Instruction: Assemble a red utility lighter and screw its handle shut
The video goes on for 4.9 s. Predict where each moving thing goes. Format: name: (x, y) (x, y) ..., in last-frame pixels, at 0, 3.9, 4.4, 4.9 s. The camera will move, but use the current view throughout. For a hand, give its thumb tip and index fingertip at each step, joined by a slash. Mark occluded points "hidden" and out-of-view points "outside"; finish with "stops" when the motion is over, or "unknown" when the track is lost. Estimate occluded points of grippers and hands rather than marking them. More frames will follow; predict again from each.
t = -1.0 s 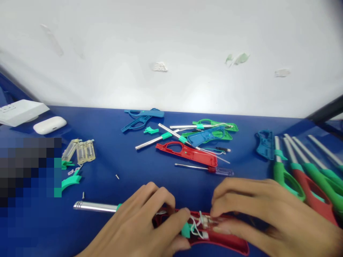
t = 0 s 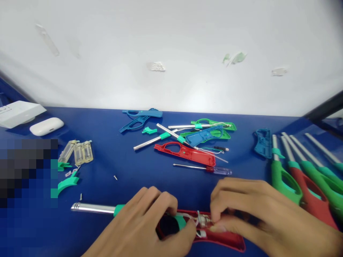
red utility lighter body with metal nozzle: (181, 221) (174, 221) stops
right hand: (213, 226)/(211, 228) (248, 139)/(267, 138) (232, 139)/(231, 141) (213, 141)/(200, 128)

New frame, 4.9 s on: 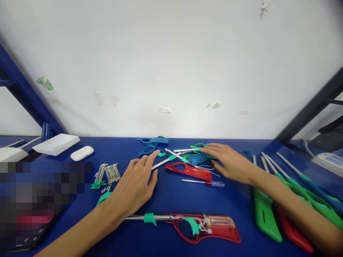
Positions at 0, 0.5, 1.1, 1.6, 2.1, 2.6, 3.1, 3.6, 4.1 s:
red handle cover half: (190, 171) (190, 171) (190, 171) (190, 171) (189, 174) (189, 173) (196, 180) (199, 184) (198, 186)
blue handle half shell: (199, 158) (204, 159) (220, 162) (228, 156) (228, 166) (226, 166) (224, 162) stops
left hand: (155, 167)/(160, 151) (156, 170)/(164, 152) (157, 170)/(163, 154) (157, 172)/(164, 165) (162, 177)/(165, 179) (163, 174)/(166, 179) (171, 174)/(169, 182) (171, 183)/(178, 177) (170, 179)/(175, 176)
right hand: (210, 161)/(199, 151) (210, 159)/(207, 155) (222, 155)/(218, 156) (224, 154)/(224, 150) (223, 159)/(223, 153) (229, 153)/(218, 153) (212, 182)/(201, 173) (216, 192)/(205, 177) (213, 195)/(202, 177)

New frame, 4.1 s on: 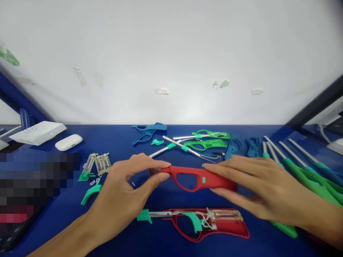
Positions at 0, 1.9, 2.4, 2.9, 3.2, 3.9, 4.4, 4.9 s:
red utility lighter body with metal nozzle: (191, 218) (190, 227) (189, 228) (189, 226) (189, 225) (186, 211) (186, 210) (184, 207)
red handle cover half: (200, 178) (209, 223) (208, 223) (207, 222) (208, 220) (204, 208) (204, 207) (203, 205)
left hand: (166, 171)/(172, 168) (170, 215)/(163, 224) (170, 219)/(163, 225) (168, 218)/(169, 221) (171, 219)/(169, 218) (168, 208)/(170, 202) (173, 198)/(174, 193) (172, 196)/(174, 198)
right hand: (219, 189)/(205, 168) (221, 228)/(204, 211) unknown

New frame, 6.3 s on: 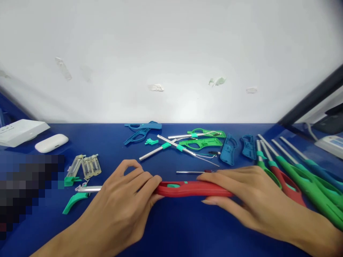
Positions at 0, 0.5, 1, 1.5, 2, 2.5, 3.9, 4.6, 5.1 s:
red utility lighter body with metal nozzle: (173, 192) (175, 191) (179, 206) (180, 208) (186, 210) (185, 202) (180, 204) (179, 199) (185, 174)
red handle cover half: (195, 186) (196, 186) (199, 202) (201, 201) (206, 208) (208, 202) (200, 200) (199, 205) (203, 187)
left hand: (156, 184)/(163, 187) (160, 186)/(168, 181) (165, 195)/(174, 192) (160, 198)/(174, 194) (168, 203)/(178, 188) (167, 193)/(170, 186) (168, 200)/(173, 198) (160, 197)/(171, 188) (145, 165)/(152, 147)
right hand: (211, 198)/(199, 180) (212, 196)/(201, 181) (205, 210)/(198, 194) (207, 210)/(197, 192) (206, 212)/(197, 197) (205, 212)/(197, 193) (206, 214)/(193, 191) (203, 210)/(192, 191) (208, 192)/(194, 172)

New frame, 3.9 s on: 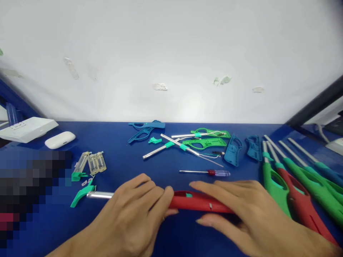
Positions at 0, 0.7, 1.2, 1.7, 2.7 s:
red utility lighter body with metal nozzle: (183, 202) (183, 197) (189, 172) (185, 182) (191, 191)
red handle cover half: (204, 199) (203, 204) (207, 187) (205, 196) (213, 201)
left hand: (172, 198)/(177, 196) (164, 195)/(175, 186) (149, 163)/(156, 145) (147, 164)/(164, 157) (155, 177)/(164, 171)
right hand: (210, 213)/(196, 190) (207, 209)/(195, 190) (211, 192)/(198, 171) (213, 195)/(198, 176) (213, 189)/(196, 188)

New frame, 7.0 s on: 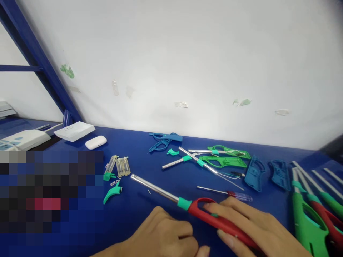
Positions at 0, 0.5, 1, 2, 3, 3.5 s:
red utility lighter body with metal nozzle: (203, 211) (202, 208) (205, 208) (205, 208) (229, 222) (202, 202)
screwdriver with purple handle: (228, 193) (228, 193) (228, 193) (253, 183) outside outside
small silver screw: (150, 191) (150, 192) (150, 193) (177, 207) (256, 226) (257, 230)
left hand: (197, 239)/outside (179, 208)/(173, 233) (141, 185)/(146, 190) (172, 202)/(170, 212) (243, 225)/(255, 215) (242, 223)/(263, 220)
right hand: (226, 234)/(205, 208) (221, 222)/(202, 207) (236, 193)/(225, 186) (249, 174)/(245, 192) (333, 193)/(314, 227) (301, 195)/(300, 229)

